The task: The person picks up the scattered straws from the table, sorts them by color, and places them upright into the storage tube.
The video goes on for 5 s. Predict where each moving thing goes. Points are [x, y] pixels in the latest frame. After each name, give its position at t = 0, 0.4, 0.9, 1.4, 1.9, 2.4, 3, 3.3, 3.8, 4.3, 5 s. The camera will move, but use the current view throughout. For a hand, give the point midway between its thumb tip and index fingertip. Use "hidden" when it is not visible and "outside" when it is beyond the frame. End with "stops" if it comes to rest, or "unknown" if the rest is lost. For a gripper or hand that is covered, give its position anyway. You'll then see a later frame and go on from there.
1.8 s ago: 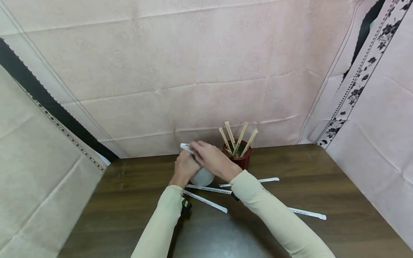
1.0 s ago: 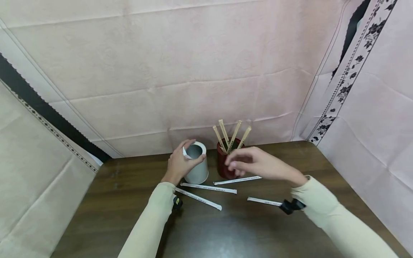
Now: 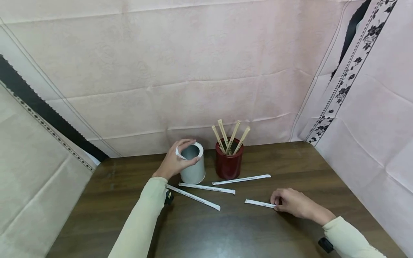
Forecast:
white paper-wrapped straw: [277, 206] [273, 204] [259, 163] [210, 124] [191, 147] [191, 152] [184, 154] stops
right hand: [271, 207] [269, 203] [254, 164] [207, 123] [188, 141] [191, 145] [187, 145] [201, 156] [237, 178] [242, 180] [245, 181]

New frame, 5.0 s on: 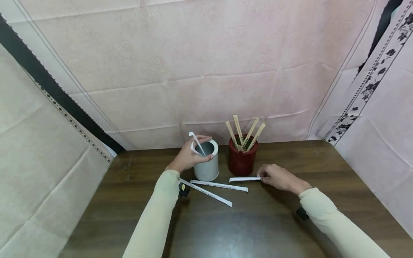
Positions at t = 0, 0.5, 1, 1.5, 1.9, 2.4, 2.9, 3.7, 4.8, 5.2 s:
white paper-wrapped straw: [259, 178] [248, 153] [230, 118] [209, 132] [207, 134] [204, 141] stops
white paper-wrapped straw: [219, 185] [219, 185] [219, 185] [219, 185] [219, 185] [219, 185] [219, 185] [223, 184] [206, 140] [209, 147]
right hand: [258, 179] [245, 155] [224, 121] [207, 129] [204, 136] [205, 140] [217, 180] [220, 185] [204, 137] [206, 147]

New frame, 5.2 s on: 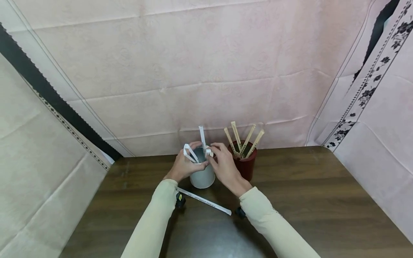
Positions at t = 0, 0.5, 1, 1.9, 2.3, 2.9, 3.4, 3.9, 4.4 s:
white paper-wrapped straw: [208, 153] [204, 162] stops
white paper-wrapped straw: [205, 201] [205, 201] [204, 201] [218, 207] [238, 182] [211, 134] [199, 152] stops
right hand: [204, 153] [213, 153] [202, 198] [215, 209] [234, 183] [206, 130] [195, 152] [201, 152] [252, 136]

